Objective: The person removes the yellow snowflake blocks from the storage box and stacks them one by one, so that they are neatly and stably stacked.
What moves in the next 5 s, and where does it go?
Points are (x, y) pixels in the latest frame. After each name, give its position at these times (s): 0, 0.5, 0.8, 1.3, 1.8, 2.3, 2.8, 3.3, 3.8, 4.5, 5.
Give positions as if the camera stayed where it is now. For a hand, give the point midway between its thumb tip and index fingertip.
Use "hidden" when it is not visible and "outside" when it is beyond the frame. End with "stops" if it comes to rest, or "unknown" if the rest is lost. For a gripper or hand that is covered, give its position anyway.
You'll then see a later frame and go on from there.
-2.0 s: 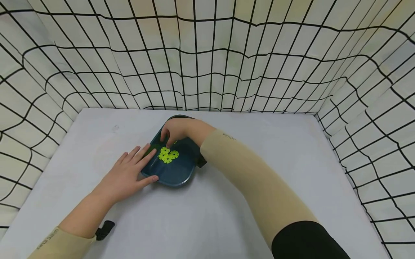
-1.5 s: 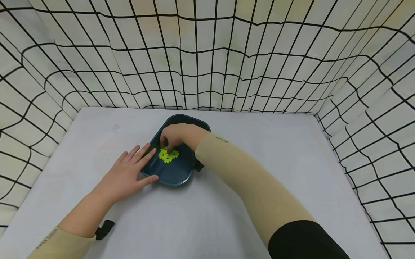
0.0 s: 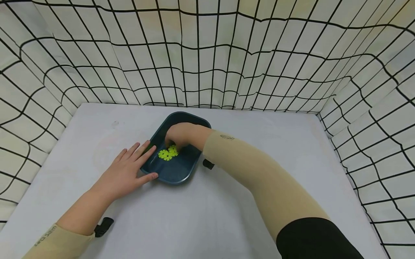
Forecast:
yellow snowflake block: (172, 150) (175, 148) (176, 144) (179, 139) (186, 135) (205, 133) (225, 151) (227, 158) stops
right hand: (164, 150) (167, 150) (167, 146) (170, 142) (177, 137) (196, 136) (216, 153) (219, 159) (217, 161) stops

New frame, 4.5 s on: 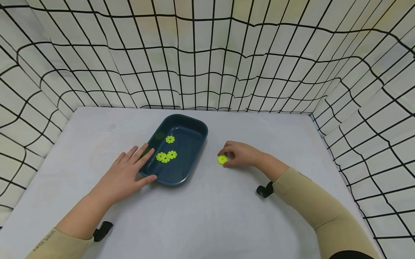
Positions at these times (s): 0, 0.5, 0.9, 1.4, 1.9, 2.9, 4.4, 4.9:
yellow snowflake block: (172, 155) (172, 155) (172, 155) (172, 155) (172, 155) (172, 155) (175, 150) (186, 145)
right hand: (213, 162) (213, 161) (212, 155) (193, 146) (172, 148) (163, 156) (167, 151) (178, 147)

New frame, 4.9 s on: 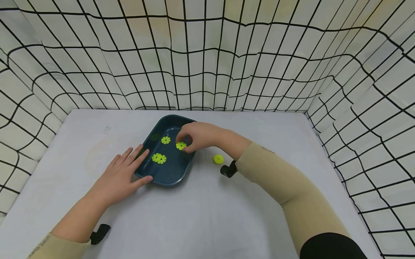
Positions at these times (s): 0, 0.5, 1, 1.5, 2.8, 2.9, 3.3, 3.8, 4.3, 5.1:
yellow snowflake block: (181, 145) (209, 152) (220, 157) stops
right hand: (173, 147) (200, 154) (213, 158) (211, 159) (209, 161) (209, 161) (209, 161) (210, 161) (209, 156) (194, 135)

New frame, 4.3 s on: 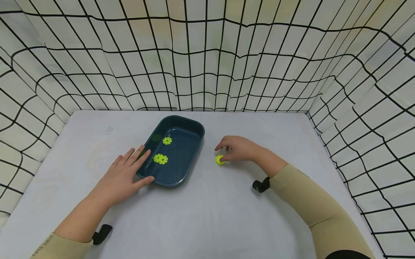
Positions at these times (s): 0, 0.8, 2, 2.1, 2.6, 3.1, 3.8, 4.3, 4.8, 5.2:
right hand: (210, 157) (196, 135) (159, 138) (159, 139) (159, 141) (161, 143) (164, 144) (166, 143) (165, 139) (164, 136)

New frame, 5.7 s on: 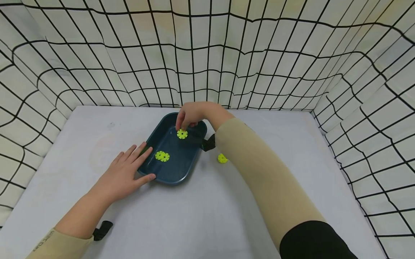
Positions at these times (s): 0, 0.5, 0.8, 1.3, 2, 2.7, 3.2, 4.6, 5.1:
yellow snowflake block: (182, 134) (203, 133) (218, 141) (226, 155) (223, 157) stops
right hand: (173, 130) (194, 130) (208, 137) (218, 150) (214, 153) (214, 158) (214, 159) (213, 159) (210, 153)

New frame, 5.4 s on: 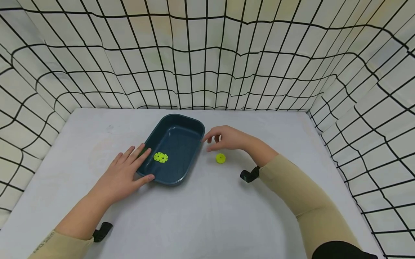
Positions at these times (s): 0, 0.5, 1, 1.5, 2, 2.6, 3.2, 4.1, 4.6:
yellow snowflake block: (158, 156) (158, 156) (158, 156) (160, 156) (173, 155) (174, 154) (177, 155) (183, 146) (205, 145)
right hand: (197, 146) (173, 146) (158, 156) (157, 158) (166, 155) (167, 156) (169, 154) (175, 143) (197, 142)

